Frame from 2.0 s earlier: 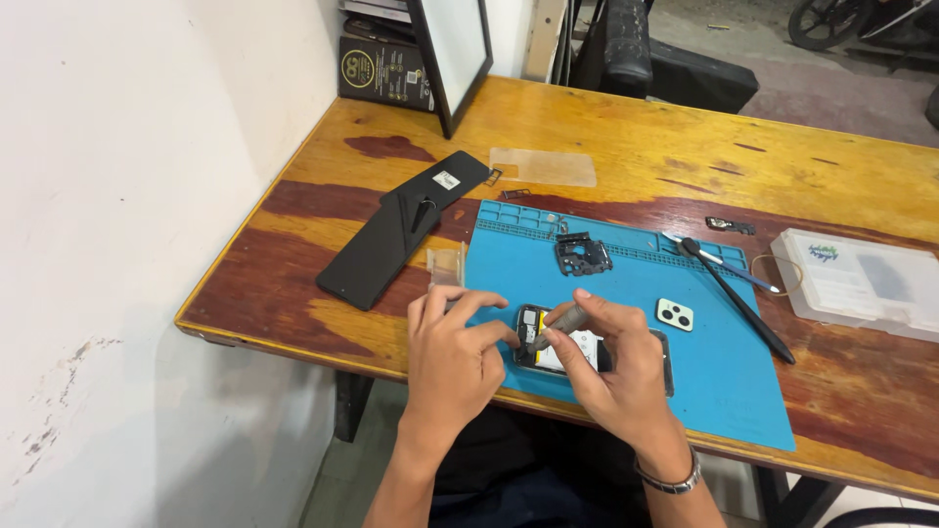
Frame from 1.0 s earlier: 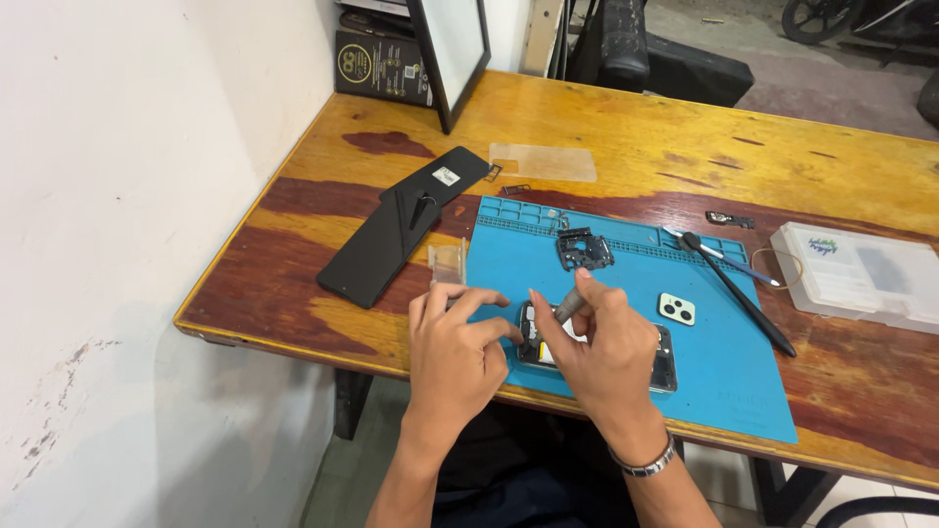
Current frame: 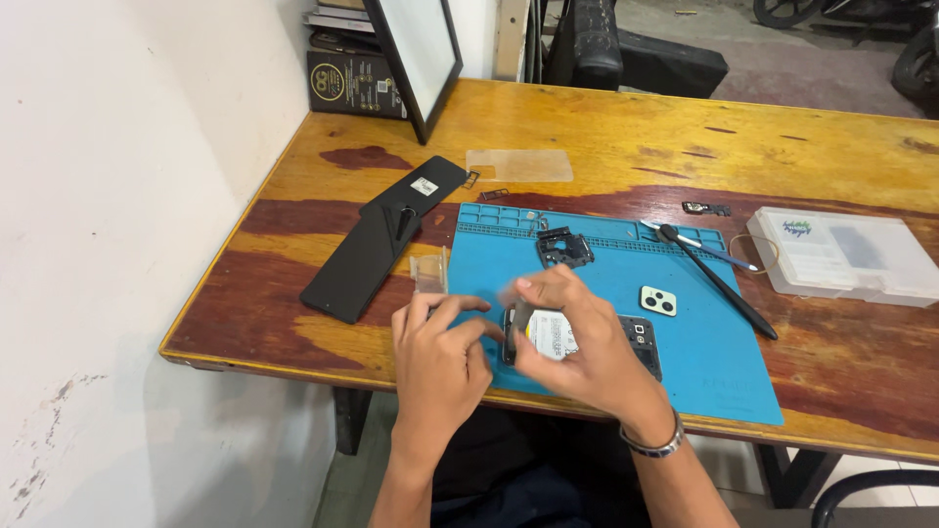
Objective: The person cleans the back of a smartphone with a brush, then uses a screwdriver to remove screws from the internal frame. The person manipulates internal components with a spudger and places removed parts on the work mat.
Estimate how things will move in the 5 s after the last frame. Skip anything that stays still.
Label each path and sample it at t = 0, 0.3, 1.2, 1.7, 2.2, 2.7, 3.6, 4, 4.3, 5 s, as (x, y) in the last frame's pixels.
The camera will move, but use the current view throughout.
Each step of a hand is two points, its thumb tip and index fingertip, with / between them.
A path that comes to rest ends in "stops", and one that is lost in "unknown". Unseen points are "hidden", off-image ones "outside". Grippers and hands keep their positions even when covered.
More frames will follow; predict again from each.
silver precision screwdriver: (519, 315) (524, 322) (564, 276) (566, 276) (567, 275) (536, 287) (546, 283) (542, 285) (542, 284) (551, 278)
left hand: (474, 338)/(495, 338) (471, 333)/(492, 328) (478, 332)/(496, 320) (478, 334)/(498, 322) (476, 332)/(496, 320) (478, 334)/(495, 320) (467, 284)/(507, 304) (486, 308)/(512, 285) (487, 305)/(514, 288) (450, 287)/(491, 321)
right hand: (515, 340)/(524, 291) (518, 340)/(533, 296) (547, 288)/(575, 246) (538, 288)/(574, 245) (538, 288)/(573, 249) (523, 308)/(544, 259) (538, 299)/(545, 260) (530, 302)/(539, 262) (519, 303)/(541, 251) (527, 297)/(552, 248)

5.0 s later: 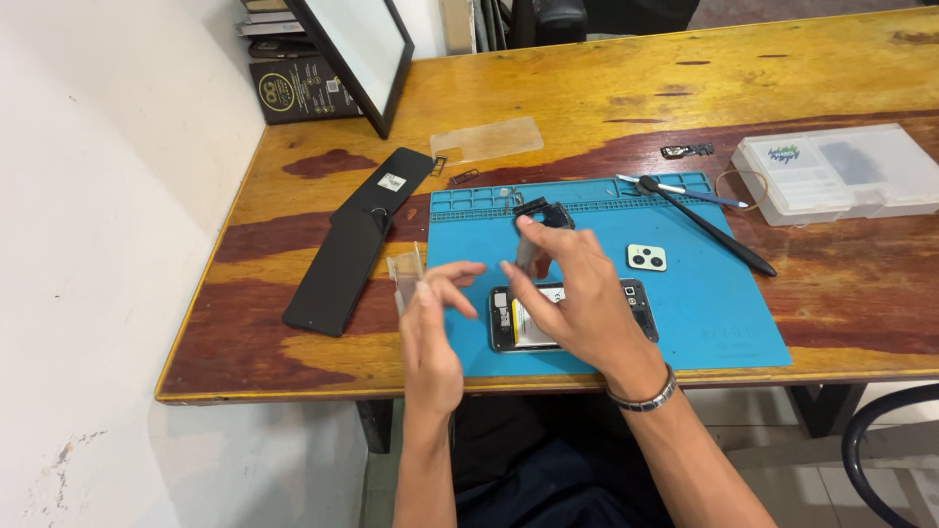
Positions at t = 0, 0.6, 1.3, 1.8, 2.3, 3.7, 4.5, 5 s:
silver precision screwdriver: (525, 254) (520, 257) (494, 278) (492, 272) (496, 271) (499, 243) (492, 265) (491, 256)
left hand: (422, 282)/(473, 308) (430, 283)/(483, 295) (437, 276)/(481, 263) (427, 289)/(480, 272) (439, 287)/(489, 269) (460, 279)/(494, 248) (449, 275)/(483, 246) (451, 288)/(481, 248)
right hand: (505, 277)/(519, 224) (506, 277)/(515, 224) (501, 298)/(479, 244) (489, 288)/(481, 242) (489, 287)/(487, 240) (497, 254)/(498, 213) (483, 257)/(476, 234) (480, 269)/(478, 233)

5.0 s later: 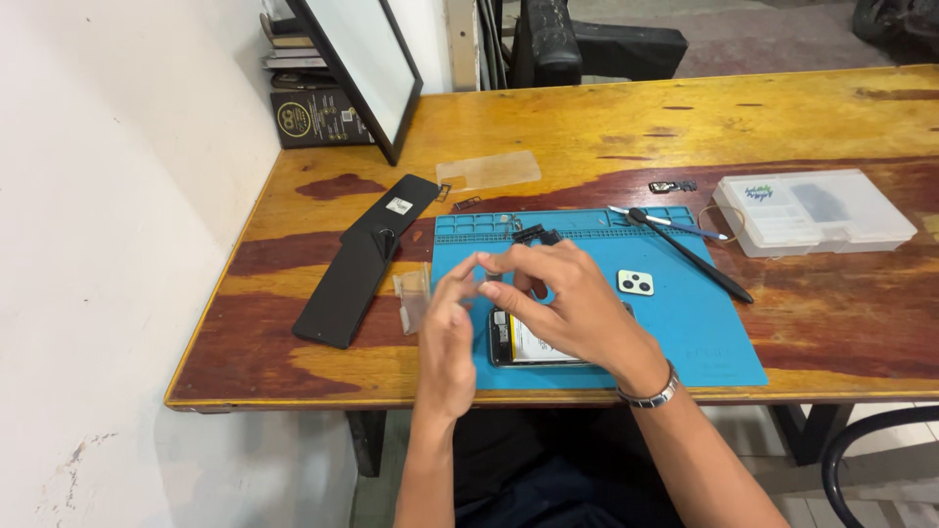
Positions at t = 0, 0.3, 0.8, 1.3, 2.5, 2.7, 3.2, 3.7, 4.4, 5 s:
opened smartphone with exposed battery: (558, 336) (558, 336) (558, 336) (564, 334) (533, 286) (540, 271) (575, 280) (567, 268) (504, 338) (475, 346)
silver precision screwdriver: (494, 279) (494, 272) (509, 265) (701, 256) (685, 306) stops
left hand: (456, 308)/(483, 272) (447, 303)/(480, 287) (434, 297)/(467, 292) (555, 378)/(516, 297) (534, 287)/(533, 291) (534, 275)/(553, 277) (528, 279)/(518, 236) (526, 287)/(490, 224) (387, 322)/(480, 240) (365, 360)/(442, 273)
right hand: (483, 291)/(482, 258) (488, 287)/(484, 251) (497, 280)/(506, 254) (714, 252)/(753, 256) (663, 323)/(694, 294) (617, 338)/(627, 289) (608, 322)/(599, 268) (602, 293)/(589, 260) (612, 309)/(539, 331) (673, 318)/(688, 294)

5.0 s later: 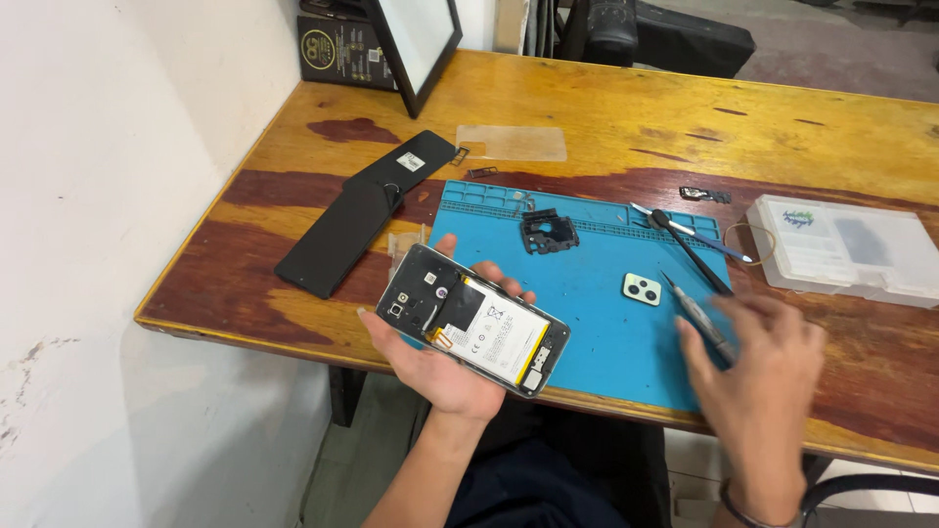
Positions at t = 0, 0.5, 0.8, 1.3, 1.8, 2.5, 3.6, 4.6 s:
opened smartphone with exposed battery: (472, 321) (467, 320) (463, 321) (463, 322) (463, 323) (461, 322) (459, 314) (442, 308)
silver precision screwdriver: (701, 321) (678, 337) (614, 400) (597, 400) (600, 400) (597, 399) (577, 421) (616, 375)
left hand: (356, 313)/(452, 239) (351, 322)/(447, 240) (361, 344)/(447, 247) (363, 344)/(446, 247) (362, 346)/(445, 249) (362, 350)/(441, 248) (370, 330)/(429, 244) (345, 292)/(444, 227)
right hand: (684, 332)/(706, 310) (687, 356)/(682, 334) (617, 412)/(612, 391) (596, 411)/(594, 383) (598, 410)/(593, 384) (595, 411)/(592, 384) (568, 434)/(581, 404) (605, 388)/(607, 361)

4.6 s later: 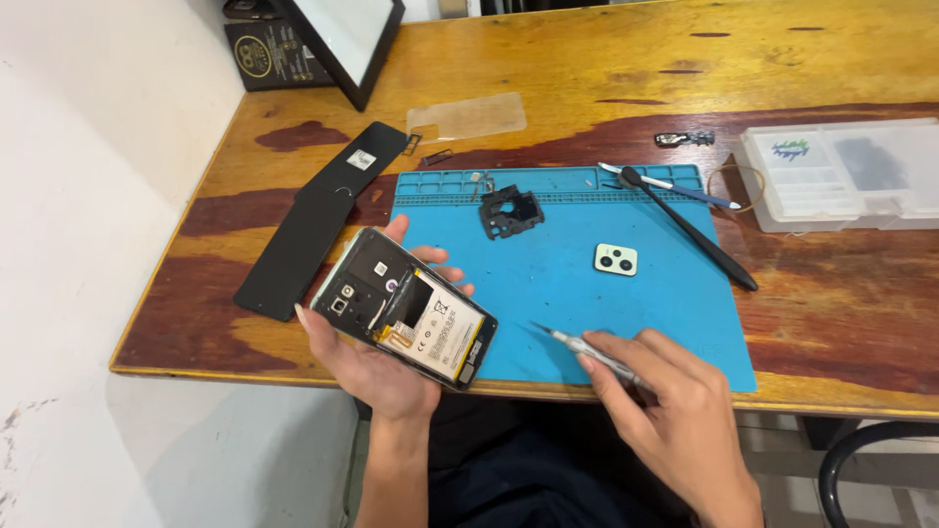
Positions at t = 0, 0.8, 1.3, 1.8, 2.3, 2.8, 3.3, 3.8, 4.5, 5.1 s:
opened smartphone with exposed battery: (405, 309) (403, 309) (402, 311) (403, 310) (412, 308) (442, 306) (564, 385) (513, 369) (372, 296) (396, 286)
silver precision screwdriver: (594, 355) (555, 351) (554, 352) (553, 351) (554, 340) (594, 309) (625, 251) (592, 260) (699, 253) (717, 253)
left hand: (291, 314)/(398, 222) (297, 312)/(398, 222) (298, 314)/(396, 223) (297, 313)/(399, 221) (319, 319)/(413, 224) (361, 341)/(444, 229) (533, 479)/(612, 350) (508, 410)/(560, 315) (272, 309)/(352, 236) (311, 288)/(380, 225)
right hand: (592, 366)/(592, 337) (552, 360)/(553, 334) (552, 360)/(554, 335) (547, 353)/(554, 338) (535, 342)/(561, 328) (579, 319)/(597, 305) (593, 269)/(592, 249) (585, 243)/(551, 262) (704, 240)/(714, 220) (701, 177)/(698, 161)

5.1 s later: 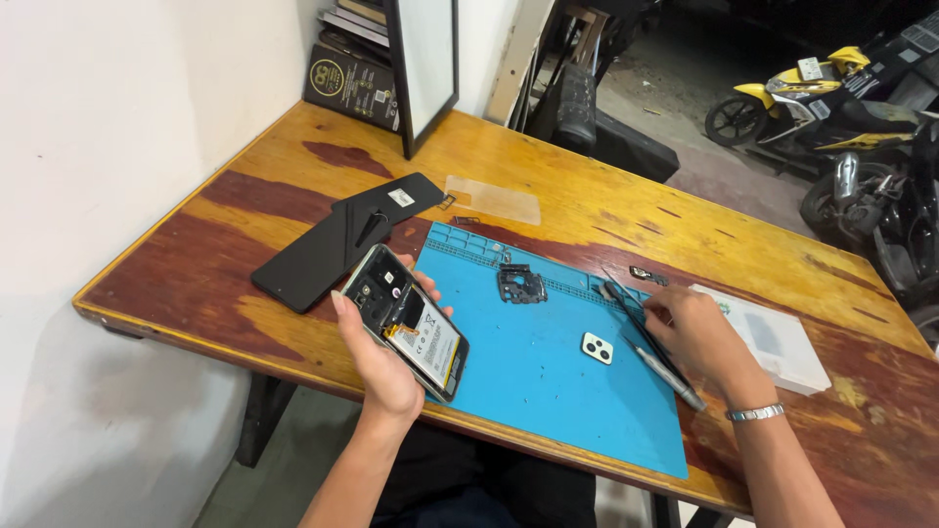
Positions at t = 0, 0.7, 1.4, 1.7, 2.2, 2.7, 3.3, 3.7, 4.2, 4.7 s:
opened smartphone with exposed battery: (405, 321) (386, 321) (372, 325) (369, 326) (371, 329) (371, 329) (364, 329) (341, 343) (351, 343) (371, 336)
thin blue and silver spudger tool: (631, 305) (577, 379) (554, 422) (544, 381) (508, 319) (523, 253) (580, 243) (508, 323) (480, 341) (484, 286)
black plastic motherboard cover: (521, 285) (521, 285) (521, 285) (521, 285) (521, 285) (522, 287) (570, 279) (584, 283) stops
left hand: (331, 297)/(407, 265) (291, 304)/(378, 266) (259, 331)/(352, 268) (256, 338)/(345, 272) (260, 336)/(349, 271) (261, 332)/(351, 272) (253, 328)/(346, 272) (221, 376)/(300, 284) (231, 373)/(313, 285) (259, 343)/(349, 279)
right hand: (650, 316)/(648, 304) (604, 393)/(599, 383) (602, 431)/(570, 411) (585, 397)/(558, 374) (545, 332)/(523, 317) (523, 271)/(534, 260) (573, 263)/(585, 263) (526, 340)/(510, 327) (504, 355)/(490, 346) (509, 297)/(498, 292)

